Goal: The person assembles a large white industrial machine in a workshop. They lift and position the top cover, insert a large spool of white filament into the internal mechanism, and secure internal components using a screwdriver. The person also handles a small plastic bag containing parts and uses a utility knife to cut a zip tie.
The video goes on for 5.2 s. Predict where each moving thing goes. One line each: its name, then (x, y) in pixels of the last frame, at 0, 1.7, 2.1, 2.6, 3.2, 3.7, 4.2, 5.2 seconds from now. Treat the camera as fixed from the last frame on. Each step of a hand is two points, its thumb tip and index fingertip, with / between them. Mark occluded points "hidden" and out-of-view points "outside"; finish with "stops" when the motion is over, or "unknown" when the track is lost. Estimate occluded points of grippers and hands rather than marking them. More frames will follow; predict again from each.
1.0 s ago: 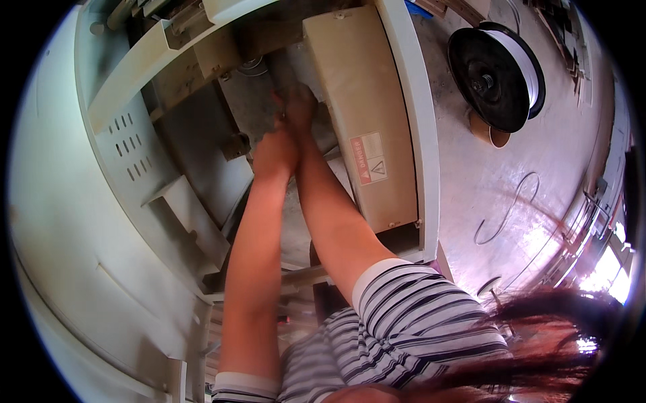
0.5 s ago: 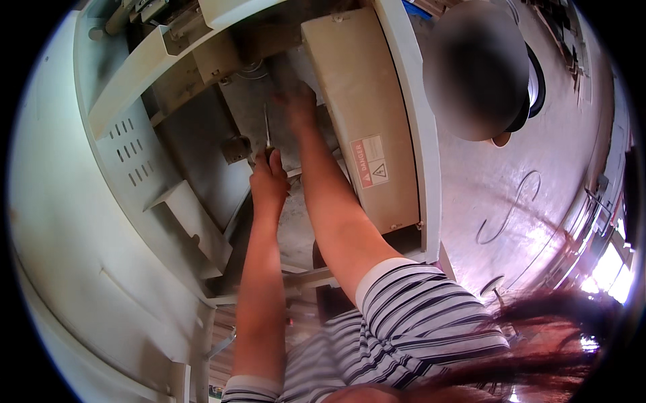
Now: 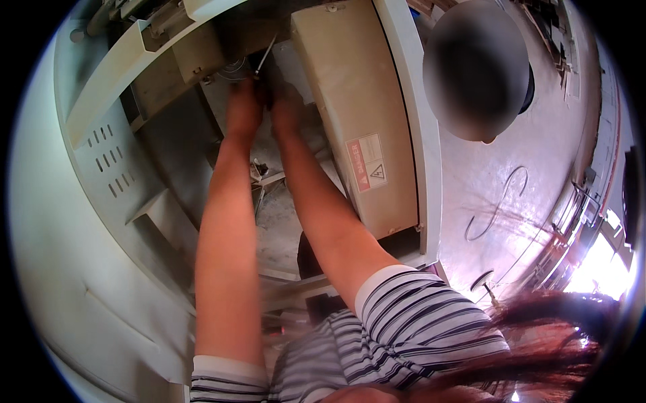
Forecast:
screwdriver with black and yellow handle: (256, 78) (248, 93) (252, 272) (268, 318) (275, 337) (270, 335) hidden hidden
orange-handled pliers: hidden hidden hidden (289, 401) (289, 401) (283, 394) (302, 379) (285, 126)
left hand: (262, 89)/(252, 72) (251, 104)/(241, 95) (270, 270)/(245, 259) (303, 335)/(292, 341) (280, 337)/(276, 340) (287, 393)/(297, 393) (312, 380)/(306, 378) (272, 137)/(289, 144)
right hand: (277, 87)/(272, 93) (267, 113)/(273, 108) (234, 182)/(235, 172) (336, 269)/(333, 266) (334, 254)/(333, 252) (333, 268)/(331, 261) (315, 341)/(313, 322) (281, 138)/(281, 143)

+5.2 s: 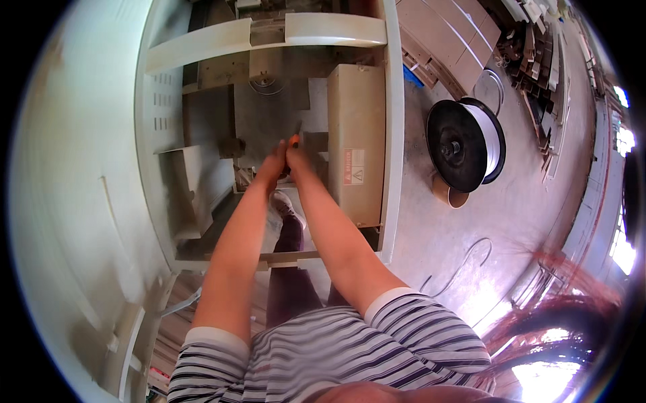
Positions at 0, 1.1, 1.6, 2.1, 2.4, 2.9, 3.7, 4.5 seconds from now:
orange-handled pliers: (295, 139) (302, 119) (301, 120) (298, 125) (300, 125) (301, 127) (298, 128) (275, 155)
left hand: (284, 142)/(292, 153) (297, 121)/(306, 134) (292, 122)/(296, 130) (289, 104)/(288, 104) (292, 100)/(286, 105) (293, 97)/(287, 102) (290, 99)/(286, 104) (257, 101)/(258, 98)
right hand: (286, 149)/(284, 153) (301, 128)/(300, 133) (300, 132)/(301, 130) (291, 126)/(298, 132) (293, 130)/(298, 132) (298, 133)/(298, 132) (295, 136)/(295, 137) (272, 164)/(278, 161)

